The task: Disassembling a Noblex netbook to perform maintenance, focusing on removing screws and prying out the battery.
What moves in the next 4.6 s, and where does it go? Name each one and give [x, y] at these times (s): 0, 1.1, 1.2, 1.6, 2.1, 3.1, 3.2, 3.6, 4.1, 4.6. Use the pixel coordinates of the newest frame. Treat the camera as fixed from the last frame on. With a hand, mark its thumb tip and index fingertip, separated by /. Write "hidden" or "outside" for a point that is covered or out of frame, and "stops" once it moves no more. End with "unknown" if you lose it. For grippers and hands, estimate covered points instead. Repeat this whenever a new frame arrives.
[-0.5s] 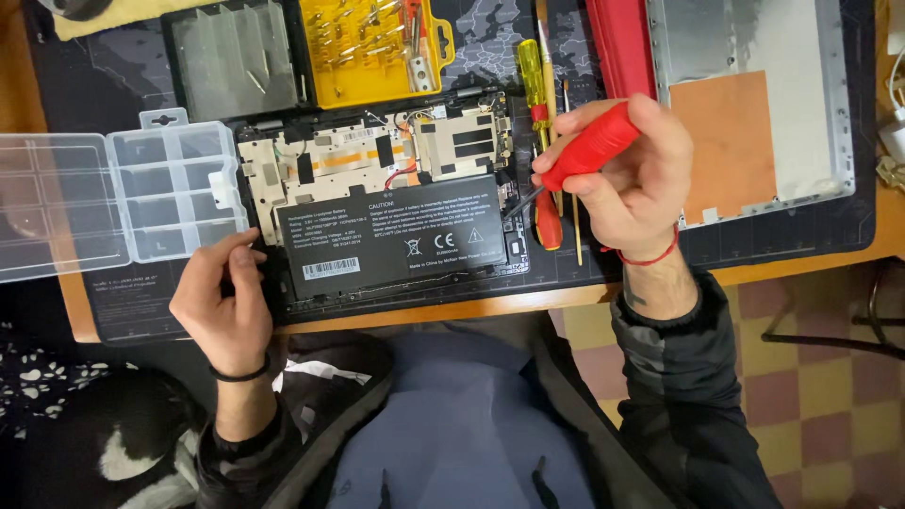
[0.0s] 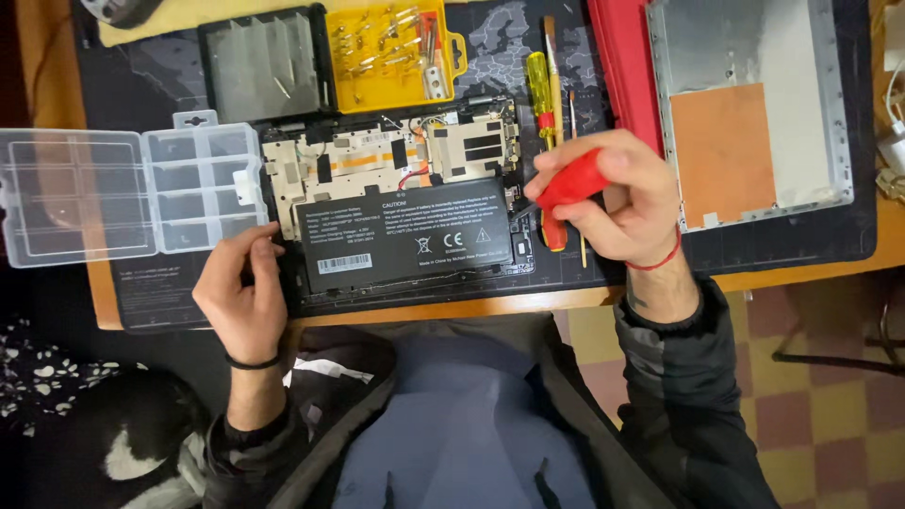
large red-handled screwdriver: [563, 188] [561, 217] [562, 218] [565, 224] [564, 200] [535, 246] [535, 245] [497, 288] [506, 285] [486, 319]
right hand: [562, 202]/[599, 148] [552, 218]/[588, 181] [554, 220]/[589, 185] [576, 221]/[602, 183] [549, 205]/[626, 136] [525, 251]/[609, 185] [527, 250]/[609, 188] [495, 278]/[542, 243] [495, 278]/[548, 241] [501, 291]/[509, 274]

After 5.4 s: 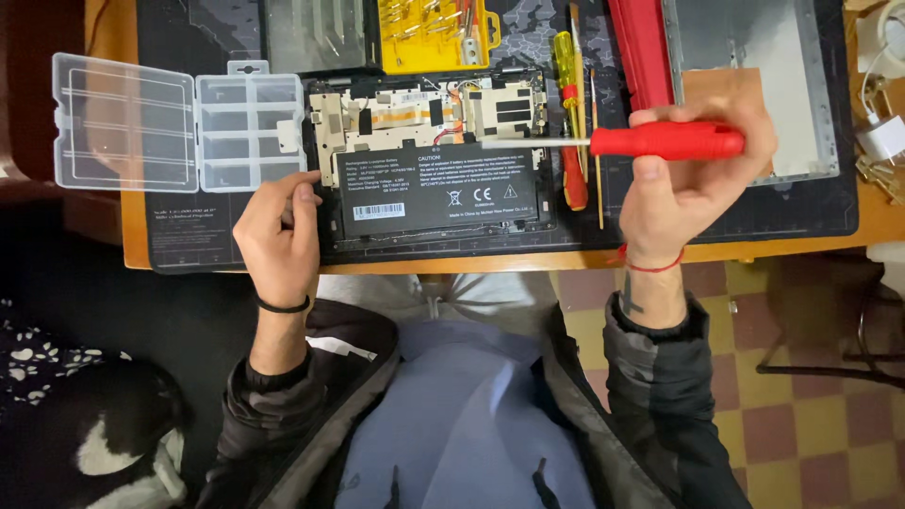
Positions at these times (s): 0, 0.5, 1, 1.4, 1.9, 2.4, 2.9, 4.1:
large red-handled screwdriver: [622, 141] [623, 144] [633, 176] [626, 167] [615, 140] [614, 130] stops
left hand: [300, 185]/[317, 175] [300, 185]/[310, 174] [285, 193]/[307, 176] [289, 191]/[314, 171] [304, 189]/[331, 171] [365, 186]/[399, 174] [393, 187]/[431, 179] [296, 187]/[314, 176]
right hand: [653, 156]/[739, 103] [626, 157]/[662, 192] [624, 191]/[638, 226] [614, 182]/[626, 208] [611, 173]/[624, 188] [562, 208]/[574, 197] [617, 156]/[609, 147] [555, 157]/[575, 157]

